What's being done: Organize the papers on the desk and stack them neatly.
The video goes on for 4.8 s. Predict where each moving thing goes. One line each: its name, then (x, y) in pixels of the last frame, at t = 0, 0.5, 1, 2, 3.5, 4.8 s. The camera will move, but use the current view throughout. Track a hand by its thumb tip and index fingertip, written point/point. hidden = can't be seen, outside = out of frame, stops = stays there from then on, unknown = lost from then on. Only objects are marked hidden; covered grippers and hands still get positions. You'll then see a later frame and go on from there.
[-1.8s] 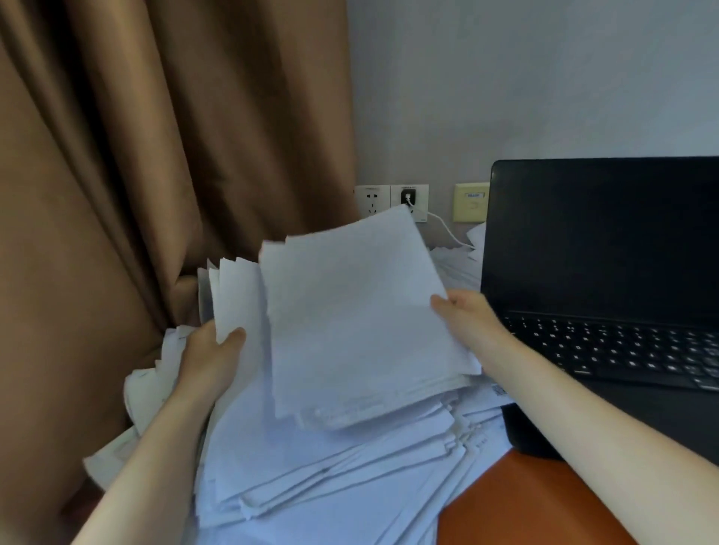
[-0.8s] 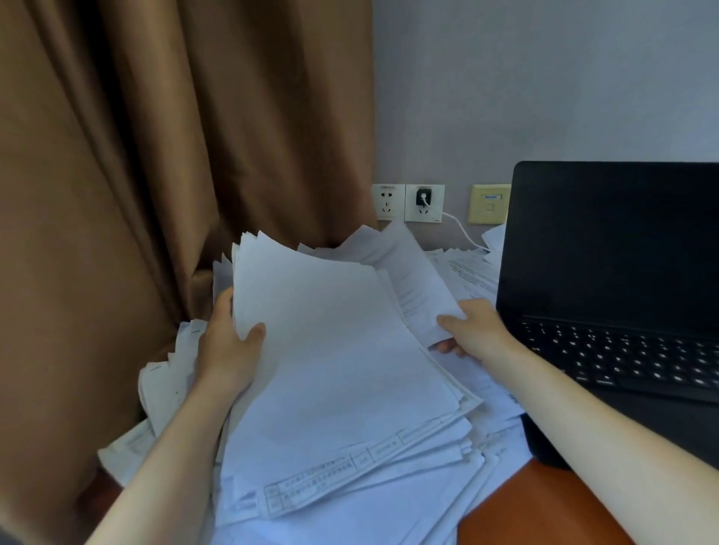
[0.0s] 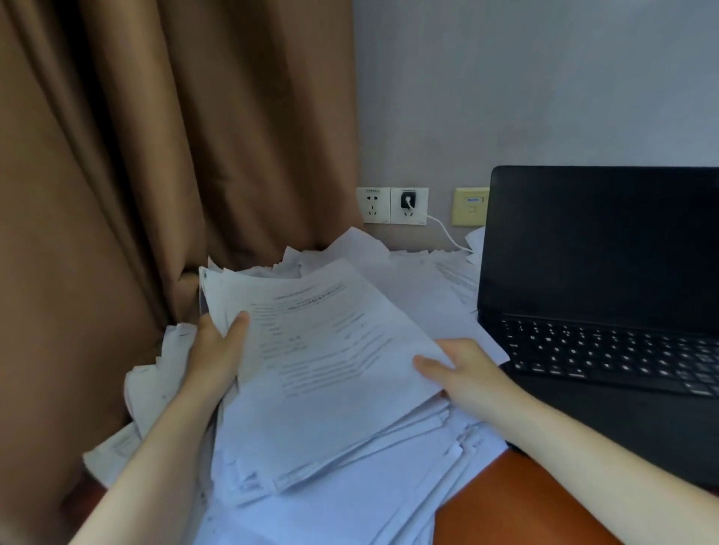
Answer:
thick stack of white papers: (320, 393) (321, 385) (321, 384) (325, 436) (333, 407) (331, 431)
lightly printed form: (320, 360) (318, 356) (321, 357) (314, 403) hidden hidden
blank white sheet: (421, 298) (415, 311) (431, 286) (401, 281) (325, 375) (253, 458)
blank white sheet: (354, 247) (354, 247) (354, 247) hidden (344, 265) (337, 364)
left hand: (243, 313)/(234, 310) (241, 325)/(228, 303) (250, 321)/(242, 300) (236, 363)/(236, 342) (235, 327)/(230, 318) (218, 328)/(220, 327)
right hand: (412, 357)/(396, 356) (462, 332)/(468, 317) (501, 302)/(496, 327) (490, 310)/(479, 291) (374, 297)/(410, 294) (424, 342)/(414, 344)

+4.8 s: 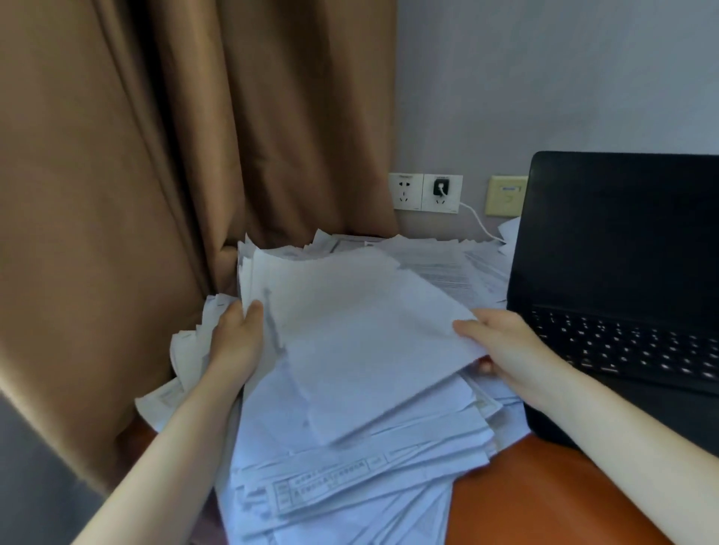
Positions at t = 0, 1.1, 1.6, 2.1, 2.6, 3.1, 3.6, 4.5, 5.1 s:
thick stack of white papers: (354, 405) (352, 388) (352, 387) (349, 400) (361, 394) (352, 403) (360, 392) (348, 375) (338, 378)
blank white sheet: (365, 337) (347, 356) (347, 355) (327, 401) (376, 401) (329, 398) hidden hidden hidden
printed form with table and QR code: (433, 275) (429, 292) (433, 247) (347, 295) (339, 330) (406, 299) (355, 360) (346, 353) (338, 361)
printed form with table and QR code: hidden hidden (436, 318) (436, 318) (436, 318) (436, 318) (436, 318) (461, 312) (531, 244)
left hand: (254, 299)/(254, 299) (257, 306)/(252, 292) (255, 305)/(228, 276) (255, 268)/(279, 286) (268, 314)/(281, 302) (270, 303)/(246, 277) (262, 290)/(258, 294) (276, 305)/(270, 286) (278, 308)/(269, 289)
right hand: (451, 325)/(441, 326) (428, 324)/(426, 287) (480, 289)/(479, 294) (330, 352)/(325, 351) (331, 280)/(314, 250) (413, 212)/(424, 229) (405, 302)/(388, 298) (479, 307)/(473, 297) (579, 278)/(557, 294)

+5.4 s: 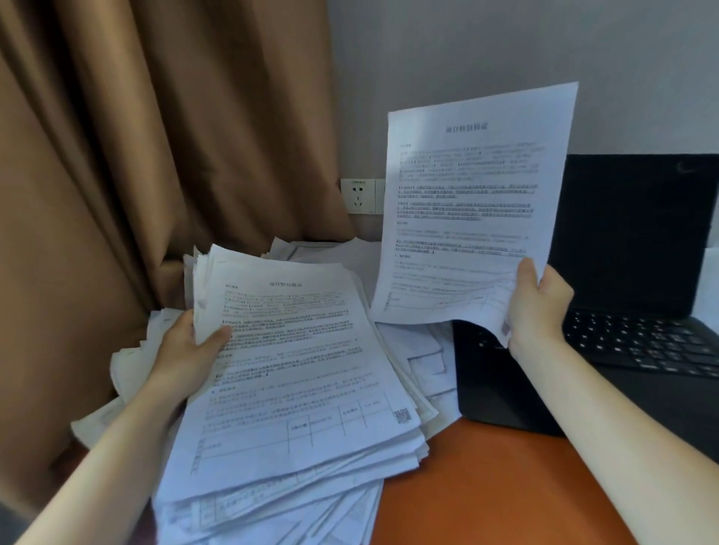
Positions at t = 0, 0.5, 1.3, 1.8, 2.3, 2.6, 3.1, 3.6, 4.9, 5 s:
thick stack of white papers: (292, 382) (290, 407) (297, 384) (296, 379) (294, 396) (297, 388) (302, 383) (295, 380) (286, 379) (285, 378)
printed form with table and QR code: (292, 365) (249, 419) hidden hidden hidden hidden hidden hidden hidden hidden
printed form with table and QR code: (472, 214) (347, 315) (270, 358) (275, 358) (264, 378) hidden hidden hidden hidden hidden
blank white sheet: hidden hidden (375, 302) (432, 225) (348, 258) (288, 359) (298, 359) (293, 359) (283, 357) (283, 359)
blank white sheet: hidden hidden hidden hidden hidden (363, 274) (361, 290) (401, 303) (391, 299) (390, 299)
left hand: (229, 324)/(226, 307) (222, 328)/(226, 311) (213, 318)/(202, 301) (209, 320)/(199, 304) (209, 327)/(208, 312) (182, 299)/(181, 304) (214, 320)/(200, 303) (211, 320)/(198, 299) (203, 318)/(191, 302) (203, 319)/(191, 302)
right hand: (530, 260)/(512, 258) (411, 304)/(397, 306) (390, 316)/(385, 314) (496, 280)/(485, 289) (438, 284)/(422, 289) (373, 332)/(355, 316) (383, 323)/(392, 331) (445, 297)/(450, 307) (392, 360)/(407, 337) (393, 355)/(400, 334)

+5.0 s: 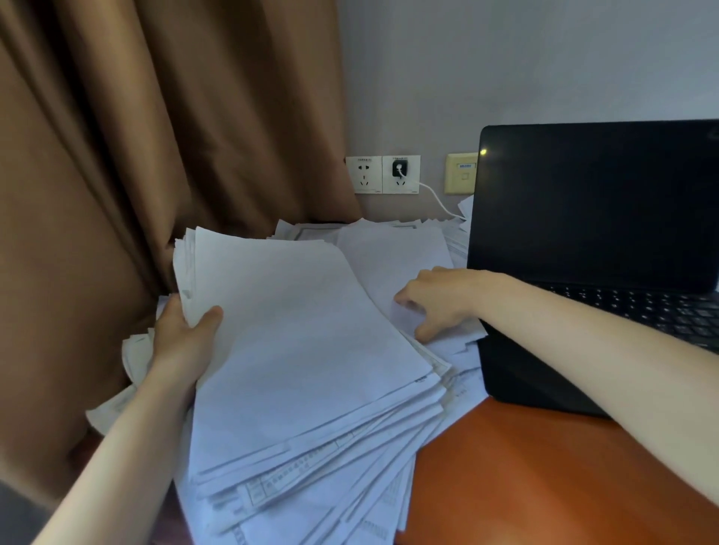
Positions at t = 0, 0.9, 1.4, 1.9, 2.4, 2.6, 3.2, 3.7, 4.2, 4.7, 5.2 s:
thick stack of white papers: (301, 362) (317, 367) (315, 366) (311, 365) (305, 366) (302, 366) (316, 365) (316, 369) (314, 368) (322, 368) (320, 367)
blank white sheet: (298, 343) (316, 345) (312, 346) (311, 347) (301, 347) (302, 348) hidden hidden hidden hidden hidden
blank white sheet: (407, 279) (411, 283) (406, 282) (403, 277) (428, 209) (468, 196) (315, 337) stops
document with round stamp: hidden hidden hidden hidden (425, 302) (425, 302) (425, 302) (425, 302) (401, 283) (394, 277) (400, 262)
left hand: (214, 303)/(200, 286) (225, 306)/(214, 289) (225, 307)/(214, 289) (226, 307)/(216, 291) (219, 307)/(210, 291) (219, 309)/(211, 293) (228, 307)/(221, 296) (232, 311)/(220, 295) stops
right hand: (412, 336)/(418, 315) (438, 268)/(451, 266) (438, 291)/(448, 287) (435, 297)/(438, 255) (519, 247)/(504, 219) (546, 244)/(531, 209) (402, 335)/(386, 306) (436, 349)/(432, 293) (435, 311)/(439, 304) (423, 281)/(428, 272) (462, 270)/(469, 290)

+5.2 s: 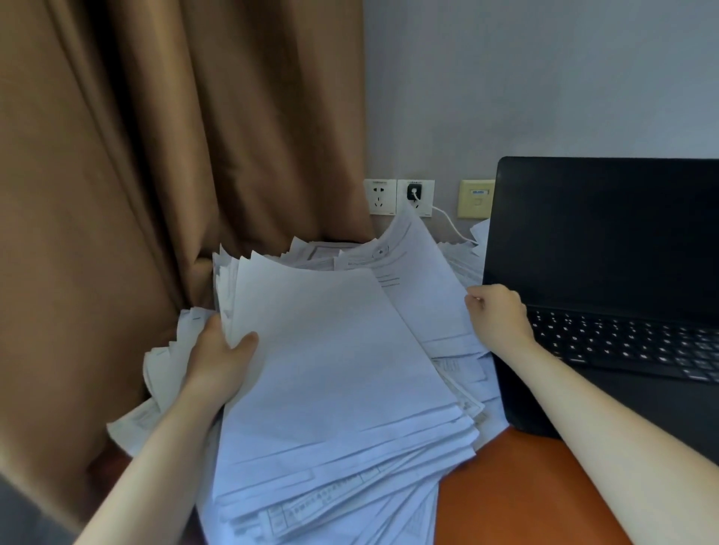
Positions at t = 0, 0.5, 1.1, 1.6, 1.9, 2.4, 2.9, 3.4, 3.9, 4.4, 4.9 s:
thick stack of white papers: (335, 388) (325, 386) (319, 400) (328, 385) (337, 387) (340, 390) (327, 378) (330, 383) (322, 377) (323, 378) (327, 383)
blank white sheet: (331, 360) (320, 355) (276, 383) hidden hidden hidden hidden hidden hidden hidden hidden
document with round stamp: (421, 287) (478, 237) (404, 286) (340, 367) (334, 371) (340, 372) (325, 361) (327, 366) (320, 359) (322, 362) (322, 365)
densely printed text sheet: hidden hidden hidden (411, 277) (411, 277) (398, 276) (417, 274) (421, 263) (417, 243) (393, 281) (383, 282)
left hand: (251, 329)/(242, 312) (242, 324)/(238, 308) (242, 327)/(241, 315) (252, 298)/(251, 312) (261, 318)/(256, 305) (251, 315)/(249, 297) (236, 313)/(234, 300) (235, 315)/(232, 303) (224, 317)/(217, 304) stops
right hand: (479, 295)/(487, 316) (558, 297)/(571, 299) (475, 300)/(466, 317) (404, 350)/(420, 373) (412, 320)/(413, 298) (405, 308)/(416, 314) (471, 272)/(470, 288) (470, 275)/(466, 269) (469, 273)/(468, 257) (436, 268)/(449, 253) (412, 302)/(429, 292)

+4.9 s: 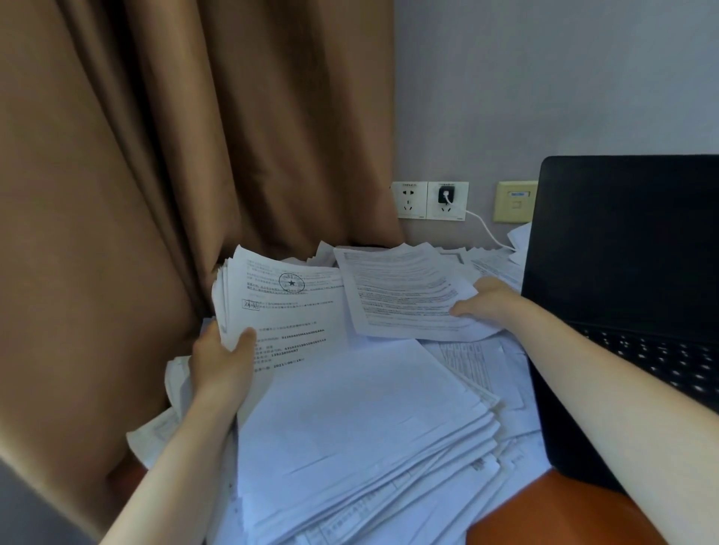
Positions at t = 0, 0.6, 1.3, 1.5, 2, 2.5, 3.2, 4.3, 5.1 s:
thick stack of white papers: (348, 399) (348, 397) (344, 387) (345, 398) (355, 403) (361, 397) (351, 393) (361, 409) (349, 397)
densely printed text sheet: (410, 292) (408, 289) (487, 191) (449, 217) (347, 388) (353, 386) (345, 379) hidden hidden
printed form with table and QR code: hidden hidden hidden hidden (416, 287) (394, 283) (483, 271) (354, 393) (343, 381)
white sheet with faint text: hidden hidden hidden hidden hidden hidden (423, 266) (441, 292) (431, 254)
left hand: (245, 329)/(241, 313) (246, 328)/(242, 316) (247, 329)/(242, 317) (248, 329)/(242, 314) (266, 331)/(249, 318) (258, 328)/(247, 311) (261, 330)/(249, 313) (267, 325)/(260, 313) (251, 327)/(242, 317)
right hand: (442, 315)/(460, 303) (467, 295)/(473, 298) (579, 203)/(570, 206) (538, 236)/(536, 238) (408, 351)/(415, 356) (401, 301)/(414, 310) (506, 289)/(507, 312) (405, 357)/(385, 342) (478, 271)/(484, 303)

